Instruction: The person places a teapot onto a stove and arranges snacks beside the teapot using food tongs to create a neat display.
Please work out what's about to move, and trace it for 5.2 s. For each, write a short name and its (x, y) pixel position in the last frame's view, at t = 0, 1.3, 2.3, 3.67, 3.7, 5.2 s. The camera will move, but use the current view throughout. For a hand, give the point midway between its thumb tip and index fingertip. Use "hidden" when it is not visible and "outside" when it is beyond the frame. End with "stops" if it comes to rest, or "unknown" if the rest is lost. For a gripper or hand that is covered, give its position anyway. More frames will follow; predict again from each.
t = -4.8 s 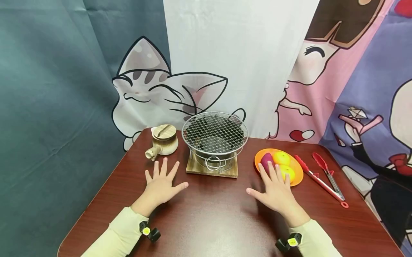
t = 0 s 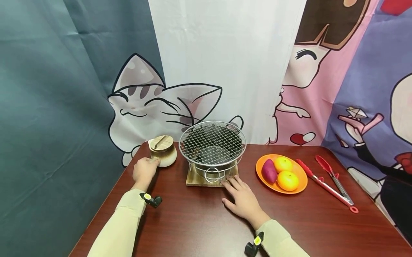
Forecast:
cream and brown ceramic teapot: (163, 151) (163, 137) (166, 124) (181, 113) (182, 113) (201, 116)
left hand: (155, 161) (152, 148) (154, 136) (169, 123) (170, 123) (186, 123)

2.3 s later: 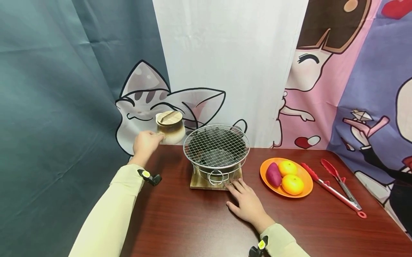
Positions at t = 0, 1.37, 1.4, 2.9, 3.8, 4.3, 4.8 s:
cream and brown ceramic teapot: (171, 127) (186, 116) (186, 116) (205, 119) (207, 121) stops
left hand: (159, 138) (174, 126) (174, 126) (190, 126) (192, 128) (192, 127) (189, 124)

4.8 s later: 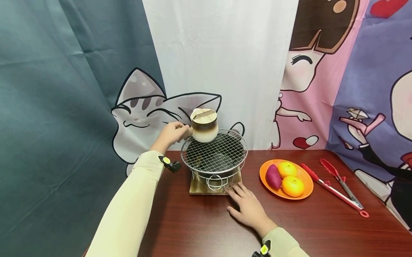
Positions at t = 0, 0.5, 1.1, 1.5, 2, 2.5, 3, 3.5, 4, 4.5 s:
left hand: (186, 129) (172, 132) (168, 147) (176, 159) (190, 175) (203, 187) (214, 192) (217, 197) stops

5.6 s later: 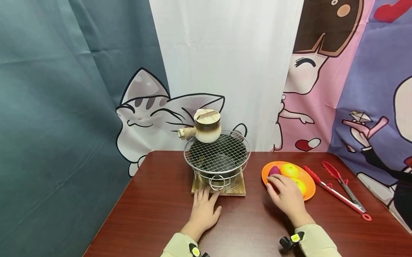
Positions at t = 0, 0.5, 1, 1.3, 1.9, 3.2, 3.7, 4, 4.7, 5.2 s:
red and steel food tongs: (338, 189) (338, 189) (338, 189) (338, 189) (338, 189) (339, 188) (344, 185) (347, 181) (349, 176) (347, 183)
right hand: (268, 183) (289, 178) (311, 180) (321, 181) (342, 185) (345, 193) (351, 191) (354, 184) (356, 182) (354, 187)

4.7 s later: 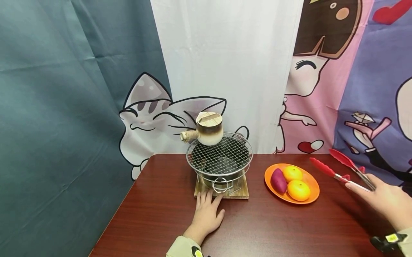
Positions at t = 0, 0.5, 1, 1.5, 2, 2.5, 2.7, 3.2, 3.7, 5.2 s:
red and steel food tongs: (353, 176) (351, 183) (346, 196) (338, 203) (337, 204) (335, 203) (335, 203) (337, 197) (331, 186) (305, 154)
orange mandarin: (298, 191) (298, 191) (298, 191) (298, 191) (298, 191) (298, 190) (298, 190) (298, 184) (293, 174) (272, 145)
right hand: (361, 183) (359, 188) (358, 201) (350, 209) (348, 208) (346, 208) (347, 208) (348, 201) (343, 189) (315, 155)

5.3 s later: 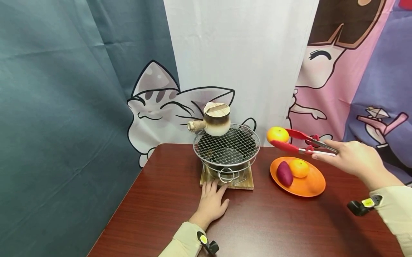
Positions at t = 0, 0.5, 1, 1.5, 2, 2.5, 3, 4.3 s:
red and steel food tongs: (312, 146) (299, 139) (284, 135) (274, 134) (270, 134) (268, 134) (270, 134) (329, 154)
orange mandarin: (277, 136) (265, 131) (253, 129) (245, 129) (243, 128) stops
right hand: (322, 148) (306, 142) (290, 137) (280, 134) (275, 134) (272, 134) (276, 135) (338, 157)

